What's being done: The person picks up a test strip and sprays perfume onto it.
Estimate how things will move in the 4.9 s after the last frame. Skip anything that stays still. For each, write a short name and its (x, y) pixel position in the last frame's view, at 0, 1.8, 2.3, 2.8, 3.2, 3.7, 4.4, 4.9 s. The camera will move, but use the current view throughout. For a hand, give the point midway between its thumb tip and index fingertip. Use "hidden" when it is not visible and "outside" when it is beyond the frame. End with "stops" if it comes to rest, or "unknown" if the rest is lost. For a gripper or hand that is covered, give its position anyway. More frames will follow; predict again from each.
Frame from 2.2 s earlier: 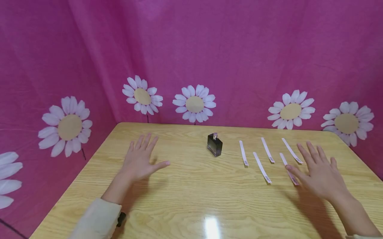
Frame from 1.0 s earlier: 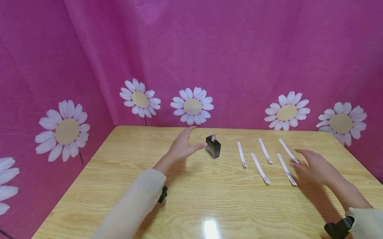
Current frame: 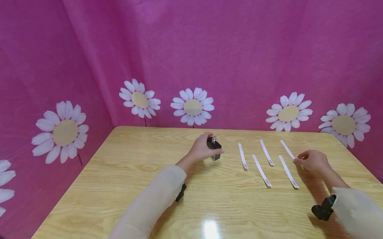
dark perfume bottle: (215, 147) (215, 148) (214, 151) (207, 152) (202, 151) (196, 152) (191, 148) (187, 144)
white paper test strip: (289, 152) hidden (291, 153) (292, 152) (289, 151) (283, 149) (272, 147) (265, 146)
left hand: (219, 141) (219, 143) (220, 146) (215, 148) (210, 148) (203, 146) (197, 138) (193, 134)

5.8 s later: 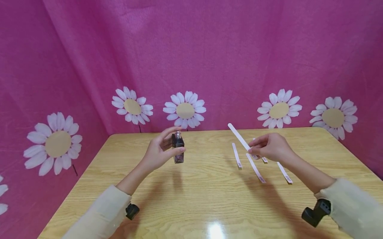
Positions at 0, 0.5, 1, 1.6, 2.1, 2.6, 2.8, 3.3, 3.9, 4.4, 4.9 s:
dark perfume bottle: (178, 147) (180, 148) (180, 149) (179, 148) (180, 150) (180, 149) (181, 150) (176, 147) (169, 148) (167, 150) (169, 152)
white paper test strip: (242, 141) (235, 140) (230, 142) (225, 142) (223, 144) (224, 145) (224, 146) (227, 145) (242, 145) (260, 140) (273, 141)
left hand: (186, 138) (188, 139) (188, 140) (186, 139) (188, 140) (188, 140) (189, 141) (184, 138) (176, 139) (174, 141) (175, 142)
right hand: (248, 148) (242, 148) (237, 149) (233, 150) (231, 151) (232, 153) (232, 153) (235, 153) (247, 153) (263, 147) (276, 146)

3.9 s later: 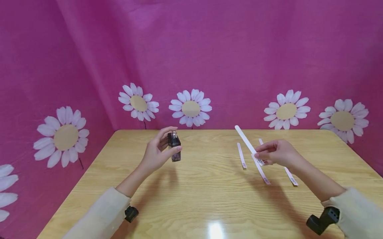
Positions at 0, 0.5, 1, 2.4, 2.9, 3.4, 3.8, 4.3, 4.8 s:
white paper test strip: (249, 145) (264, 141) (278, 142) (290, 150) stops
white paper test strip: (290, 176) (290, 176) (290, 176) (290, 176) (290, 176) (290, 176) (283, 173) stops
right hand: (253, 153) (270, 148) (283, 147) (300, 157) (303, 164) unknown

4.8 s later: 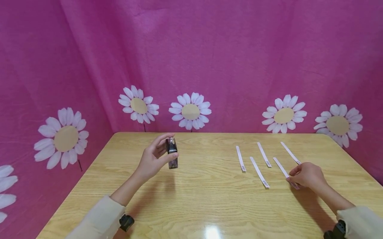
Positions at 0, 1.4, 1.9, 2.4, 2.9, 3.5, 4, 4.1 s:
white paper test strip: (285, 173) (284, 166) (275, 163) (269, 158) (261, 156) (251, 152) (245, 149) (243, 149)
right hand: (288, 176) (284, 171) (274, 169) (268, 165) (263, 161) (253, 158) (248, 156) (246, 155)

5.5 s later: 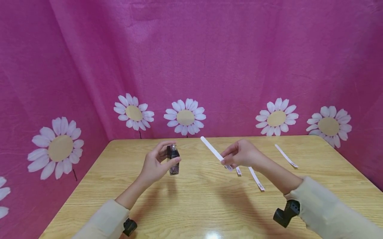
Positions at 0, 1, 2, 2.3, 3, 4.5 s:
white paper test strip: (216, 153) (223, 157) (263, 161) (271, 161) (282, 168) hidden
left hand: (181, 149) (177, 145) (175, 147) (175, 147) (174, 147) (181, 152)
right hand: (222, 159) (228, 163) (264, 166) (272, 165) (284, 172) (258, 161)

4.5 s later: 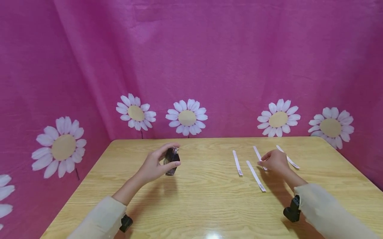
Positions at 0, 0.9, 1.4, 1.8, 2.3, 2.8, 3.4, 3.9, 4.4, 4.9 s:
white paper test strip: (259, 157) (260, 156) (259, 156) (259, 156) (260, 148) (254, 151) (243, 158) (237, 159) (230, 161) (223, 163)
right hand: (260, 161) (261, 163) (262, 163) (261, 162) (261, 155) (257, 157) (245, 163) (240, 164) (234, 166) (228, 168)

